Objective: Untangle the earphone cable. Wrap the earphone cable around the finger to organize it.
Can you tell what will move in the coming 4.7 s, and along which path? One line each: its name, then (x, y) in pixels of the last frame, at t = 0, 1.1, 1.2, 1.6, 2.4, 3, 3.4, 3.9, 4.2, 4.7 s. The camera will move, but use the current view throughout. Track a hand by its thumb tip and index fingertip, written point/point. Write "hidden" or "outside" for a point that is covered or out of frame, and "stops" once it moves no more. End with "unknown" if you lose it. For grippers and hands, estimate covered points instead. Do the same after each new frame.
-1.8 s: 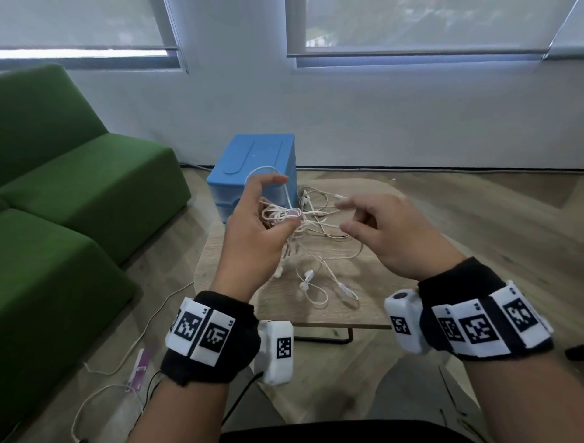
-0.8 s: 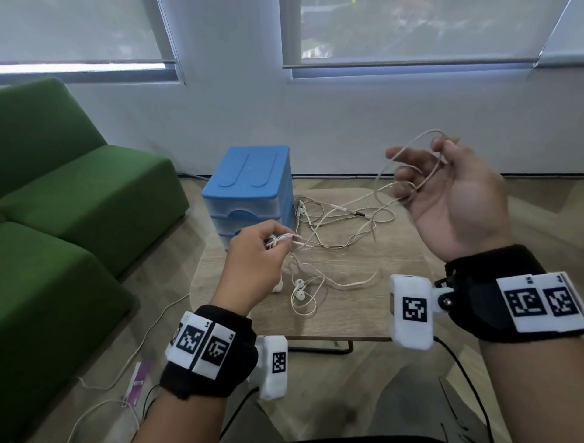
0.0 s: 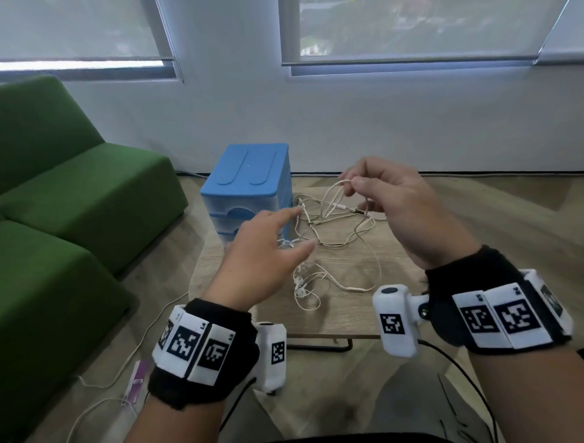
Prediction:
white wired earphones: (290, 248) (282, 283) stops
white wired earphones: (351, 219) (319, 225) (319, 216) (355, 198) (349, 209) (335, 269) (333, 258) (353, 211) (353, 217) (355, 176)
left hand: (318, 239)/(304, 203) (317, 207)/(323, 227) (314, 208)/(321, 228) (289, 222)/(298, 237) (306, 192)/(310, 212) (314, 279)/(307, 255) (305, 291)/(302, 277) (299, 266)/(300, 265) (339, 205)/(331, 171) (313, 199)/(330, 213)
right hand: (352, 180)/(350, 195) (316, 227)/(300, 200) (317, 215)/(319, 220) (426, 148)/(414, 157) (375, 170)/(367, 194) (328, 280)/(341, 279) (345, 261)/(352, 271) (356, 168)/(363, 179) (340, 179)/(344, 189) (377, 141)/(381, 152)

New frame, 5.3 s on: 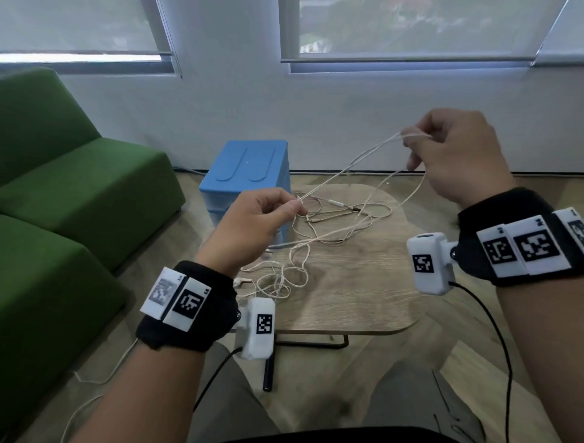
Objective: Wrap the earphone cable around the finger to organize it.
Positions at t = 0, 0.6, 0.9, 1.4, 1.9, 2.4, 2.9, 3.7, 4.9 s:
white wired earphones: (276, 278) (276, 278) (276, 278) (276, 278) (276, 278) (276, 278) (276, 278) (305, 223) (302, 209)
white wired earphones: (356, 169) (338, 171) (329, 174) (362, 136) (351, 181) (344, 240) (353, 257) stops
left hand: (297, 202)/(306, 214) (300, 184)/(313, 185) (293, 176)/(308, 178) (293, 196)/(299, 190) (328, 220)/(332, 199) (260, 244)/(270, 238) (289, 257)/(287, 248) (291, 224)/(301, 223) (292, 214)/(295, 183)
right hand: (403, 125)/(409, 144) (351, 157)/(357, 172) (343, 167)/(351, 183) (388, 113)/(379, 129) (361, 143)/(363, 153) (361, 206)/(359, 211) (321, 229)/(311, 222) (339, 212)/(339, 217) (313, 224)/(317, 222)

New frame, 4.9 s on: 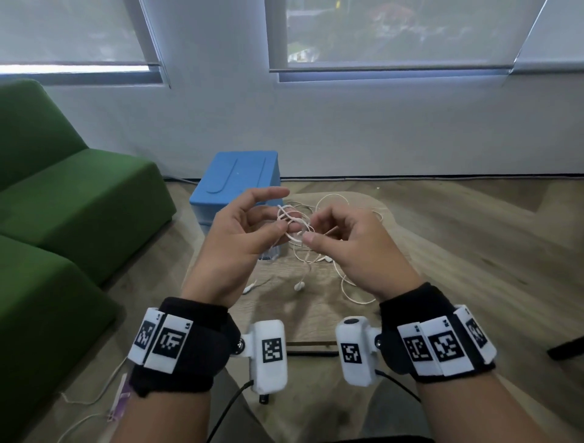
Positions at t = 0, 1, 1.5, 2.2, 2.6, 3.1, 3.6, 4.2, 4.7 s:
white wired earphones: (294, 226) (323, 202) (309, 208) (312, 239) (279, 243) (266, 230) (293, 220) (288, 228) (284, 246)
left hand: (284, 226)/(286, 195) (302, 204)/(305, 198) (283, 200)/(279, 192) (293, 219)/(285, 196) (279, 231)/(283, 197) (248, 251)/(259, 212) (254, 212)/(269, 221) (251, 210)/(286, 215) (277, 202)/(302, 196)
right hand: (305, 235)/(310, 233) (342, 200)/(344, 207) (336, 209)/(342, 218) (346, 199)/(341, 202) (320, 235)/(323, 235) (314, 209)/(321, 225) (355, 188)/(363, 195) (370, 200)/(370, 210) (312, 255)/(304, 250)

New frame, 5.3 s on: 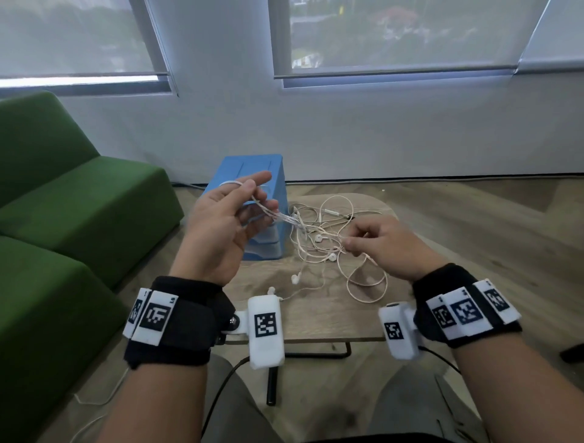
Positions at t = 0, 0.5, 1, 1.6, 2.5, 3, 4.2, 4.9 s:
white wired earphones: (297, 224) (325, 202) (342, 197) (303, 226) (317, 191) (325, 196) (327, 182) (316, 180)
left hand: (252, 183)/(269, 178) (238, 188)/(262, 187) (265, 202)/(284, 211) (296, 208)/(327, 198) (271, 202)/(276, 214) (257, 192)/(274, 186) (287, 199)/(293, 219) (300, 190)/(298, 216)
right hand: (342, 243)/(351, 252) (408, 196)/(411, 199) (471, 162)/(470, 160) (331, 213)/(312, 186) (415, 156)/(429, 175) (429, 168)/(433, 183) (417, 111)/(410, 136) (330, 159)/(337, 176)

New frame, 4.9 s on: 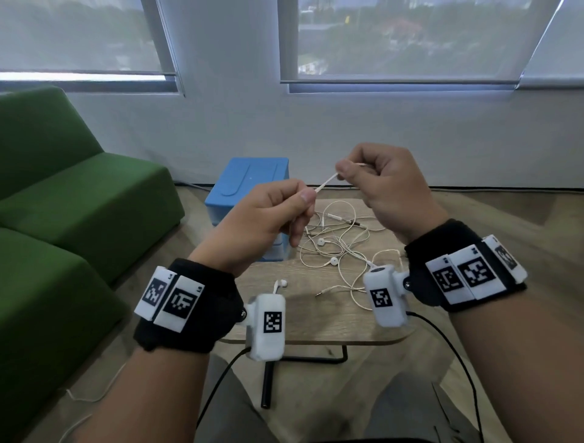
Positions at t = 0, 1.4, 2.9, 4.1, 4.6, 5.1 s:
white wired earphones: (325, 184) (328, 197) (298, 197) (294, 218) (308, 181) (283, 177)
left hand: (309, 192)/(306, 217) (320, 188)/(328, 217) (299, 186)/(315, 179) (295, 163)/(324, 175) (303, 179)/(322, 188) (277, 156)/(286, 136)
right hand: (339, 164)/(344, 180) (323, 199)/(323, 219) (309, 217)/(319, 241) (331, 185)/(338, 208) (325, 167)/(334, 185) (300, 219)/(311, 238)

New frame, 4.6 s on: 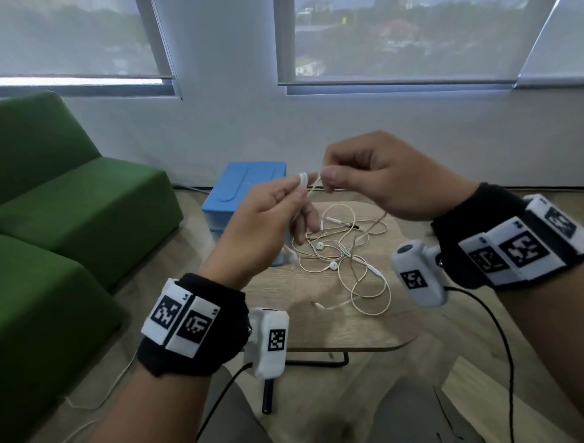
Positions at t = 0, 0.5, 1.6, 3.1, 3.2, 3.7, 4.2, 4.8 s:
white wired earphones: (306, 187) (280, 183) (304, 224) (311, 265) (310, 266) (314, 267) (314, 262) (302, 287)
left hand: (300, 186)/(320, 194) (274, 162)/(282, 142) (305, 198)/(315, 229) (305, 248)/(310, 242) (304, 248)/(310, 243) (307, 264)/(309, 247) (302, 258)/(306, 247) (296, 279)/(294, 265)
right hand: (322, 173)/(332, 191) (298, 226)/(309, 245) (324, 209)/(319, 217) (335, 262)/(315, 254) (323, 260)/(310, 253) (322, 265)/(317, 256) (329, 267)/(332, 249) (311, 284)/(312, 273)

